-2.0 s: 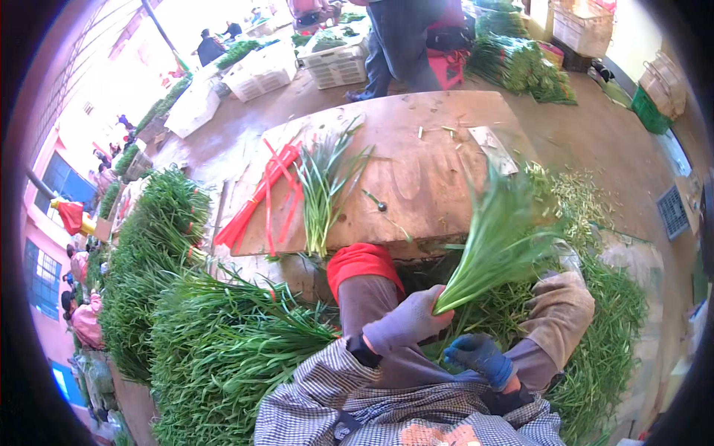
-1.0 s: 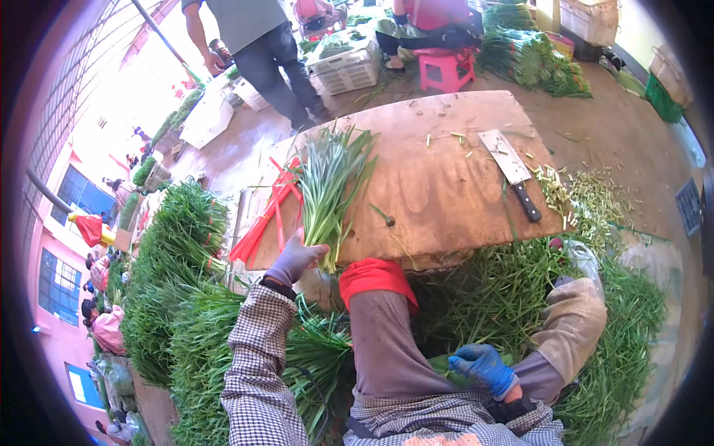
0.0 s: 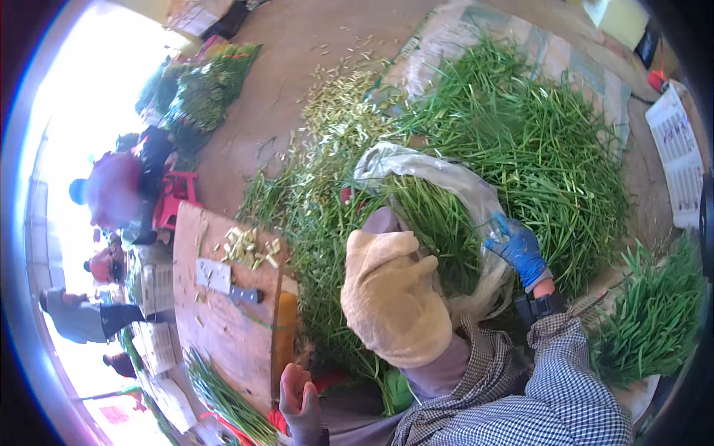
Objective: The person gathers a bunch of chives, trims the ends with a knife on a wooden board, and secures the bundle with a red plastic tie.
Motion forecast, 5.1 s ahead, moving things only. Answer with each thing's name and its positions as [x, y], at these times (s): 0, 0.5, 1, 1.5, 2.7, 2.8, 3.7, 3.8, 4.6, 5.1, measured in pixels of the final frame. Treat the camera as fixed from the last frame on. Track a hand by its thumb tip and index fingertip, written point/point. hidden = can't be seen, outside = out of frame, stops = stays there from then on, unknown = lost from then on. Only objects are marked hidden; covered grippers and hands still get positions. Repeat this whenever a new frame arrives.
large bunch of green chives: [435, 217] [435, 217] [435, 217] [435, 217] [401, 201] [400, 201] [393, 195] [397, 203] [367, 149] [239, 348]
clear plastic bag: [457, 187] [450, 180] [462, 153] [451, 150] [451, 150] [451, 150] [451, 150] [451, 150] [465, 164] [459, 167]
left hand: [306, 388]/[288, 368] [362, 254]/[347, 220] [409, 202]/[403, 199] [410, 200]/[407, 200] [411, 194]/[403, 186] [408, 197]/[402, 190] [391, 195]/[386, 191] [390, 194]/[387, 190] [280, 152]/[259, 134] [241, 328]/[176, 269]
right hand: [489, 244]/[496, 213] [475, 218]/[481, 195] [495, 159]/[494, 157] [453, 214]/[461, 183] [413, 235]/[412, 232] [414, 233]/[415, 232] [400, 223]/[395, 207] [414, 212]/[408, 200] [485, 165]/[486, 159] [279, 381]/[229, 221]

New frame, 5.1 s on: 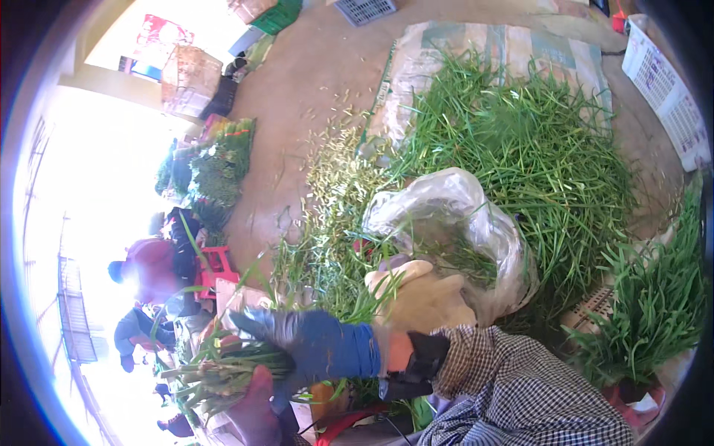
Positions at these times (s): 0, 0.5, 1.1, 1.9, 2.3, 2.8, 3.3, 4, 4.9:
large bunch of green chives: [240, 370] [276, 443] [285, 431] [259, 411] [251, 408] [266, 393] [268, 394] [270, 403] [264, 408]
cleaver with black handle: hidden [259, 333] [259, 333] [259, 333] [259, 333] [265, 333] [267, 329] [284, 348] [274, 359]
left hand: [259, 369]/[215, 337] outside/[255, 418] outside/[303, 422] [263, 426]/[264, 409] outside/[286, 441] [291, 372]/[258, 360] [282, 371]/[261, 367] [299, 382]/[255, 370] [300, 401]/[273, 395]
right hand: [282, 399]/[238, 307] [306, 440]/[296, 423] [304, 439]/[284, 410] [325, 384]/[309, 366] [293, 343]/[283, 325] [306, 343]/[300, 327] [294, 343]/[280, 323] [294, 364]/[279, 344] [306, 378]/[295, 360]

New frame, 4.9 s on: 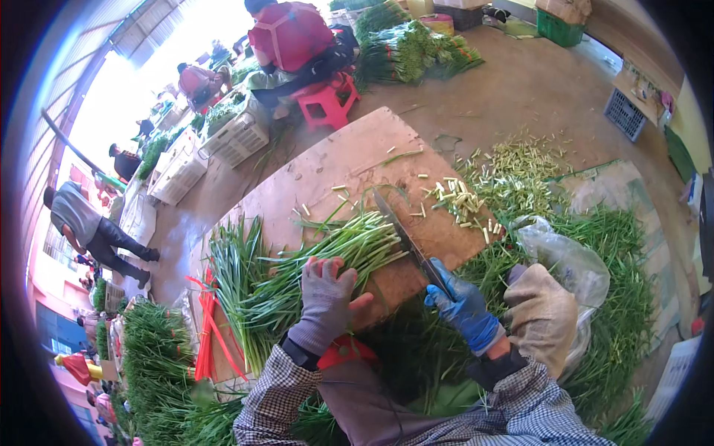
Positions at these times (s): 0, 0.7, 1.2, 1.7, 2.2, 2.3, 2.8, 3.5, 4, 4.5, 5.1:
large bunch of green chives: [318, 268] [313, 272] [312, 278] [308, 277] [310, 275] [311, 272] [310, 280] [312, 289] [336, 335] [352, 351] [319, 208]
cleaver with black handle: [407, 240] [400, 223] [401, 244] [401, 237] [378, 228] [382, 226] [486, 181] [431, 197] stops
left hand: [367, 300]/[349, 266] [381, 260]/[354, 224] [380, 256]/[357, 232] [379, 255]/[357, 231] [379, 258]/[363, 233] [379, 259]/[363, 234] [387, 272]/[374, 239] [364, 340]/[389, 325] [373, 345]/[389, 336] [365, 348]/[375, 326] [358, 212]/[336, 181]
right hand: [428, 293]/[432, 265] [431, 270]/[431, 251] [440, 294]/[436, 279] [440, 294]/[435, 280] [402, 264]/[408, 261] [404, 262]/[410, 257] [498, 224]/[501, 217] [338, 262]/[350, 243] [385, 371]/[385, 333] [411, 412]/[401, 387] [413, 295]/[442, 199]

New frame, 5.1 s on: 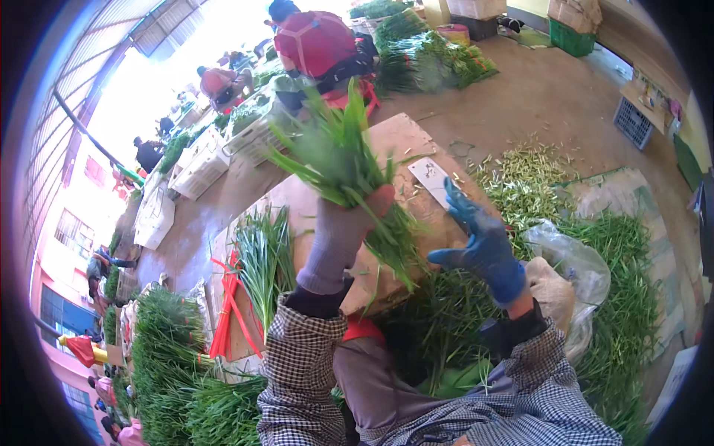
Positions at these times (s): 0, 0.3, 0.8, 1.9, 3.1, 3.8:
large bunch of green chives: [355, 184] [390, 176] [330, 299] [338, 373] [354, 373] [355, 375]
left hand: [384, 185]/[370, 164] [431, 198]/[413, 172] [268, 273]/[287, 256] [297, 387]/[292, 374] [308, 385]/[307, 371] [309, 387]/[302, 375]
right hand: [424, 259]/[449, 183] [380, 243]/[378, 207] [431, 301]/[427, 301] [487, 309]/[491, 308] [413, 340]/[413, 336] [482, 296]/[476, 294]

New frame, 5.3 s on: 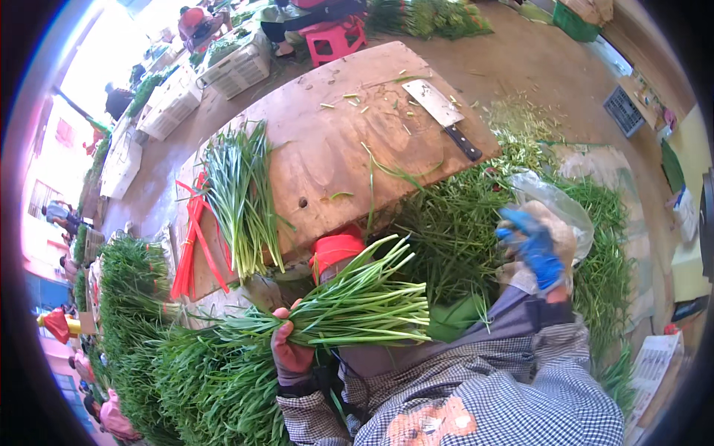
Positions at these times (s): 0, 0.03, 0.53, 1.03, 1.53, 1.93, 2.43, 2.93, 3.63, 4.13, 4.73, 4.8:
large bunch of green chives: [344, 307] [345, 306] [332, 306] [337, 309] [344, 307] [345, 308] [346, 306] [336, 299] [333, 300] [310, 296] [332, 293] [327, 291]
left hand: [288, 327]/[284, 310] [289, 327]/[284, 311] [279, 329]/[268, 315] [285, 331]/[273, 317] [302, 342]/[288, 329] [306, 342]/[290, 330] [309, 343]/[295, 330] [299, 339]/[282, 328] [298, 340]/[284, 329] [287, 329]/[279, 315] [294, 324]/[285, 308] [290, 324]/[283, 309]
right hand: [503, 234]/[505, 217] [483, 242]/[484, 223] [471, 255]/[468, 261] [407, 287]/[402, 270] [468, 231]/[461, 233] [417, 285]/[416, 269] [416, 277]/[412, 269] [448, 262]/[447, 246] [495, 206]/[491, 209] [377, 301]/[374, 287] [448, 265]/[443, 268] [463, 255]/[461, 257]

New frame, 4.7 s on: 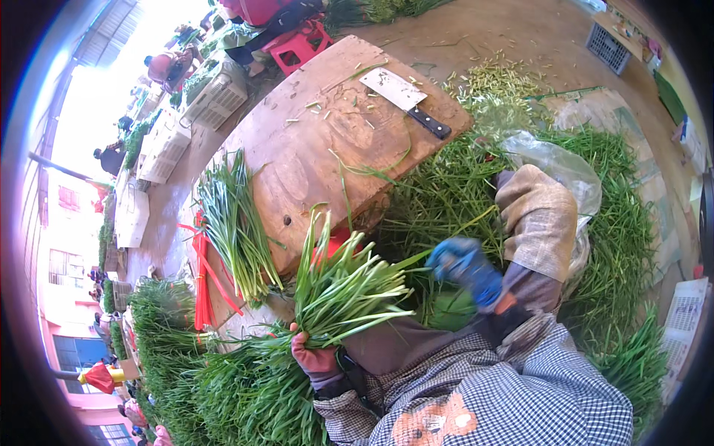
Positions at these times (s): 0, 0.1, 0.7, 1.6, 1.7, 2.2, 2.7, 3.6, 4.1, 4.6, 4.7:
large bunch of green chives: [335, 299] [332, 297] [325, 306] [321, 303] [323, 301] [321, 303] [325, 308] [326, 302] stops
left hand: [304, 335]/[292, 321] [302, 335]/[292, 321] [301, 333]/[305, 327] [306, 338]/[309, 330] [307, 336]/[309, 328] [306, 337]/[309, 326] [307, 339]/[305, 332] [308, 335]/[310, 327] [308, 334]/[310, 326] [320, 333]/[314, 327] [310, 335]/[310, 327]
right hand: [440, 254]/[436, 257] [455, 239]/[454, 242] [407, 225]/[405, 227] [483, 211]/[484, 191] [440, 262]/[437, 235] [466, 232]/[465, 210] [406, 280]/[403, 281] [398, 265]/[398, 261] [433, 215]/[432, 215] [373, 278]/[372, 275] [438, 230]/[431, 229]

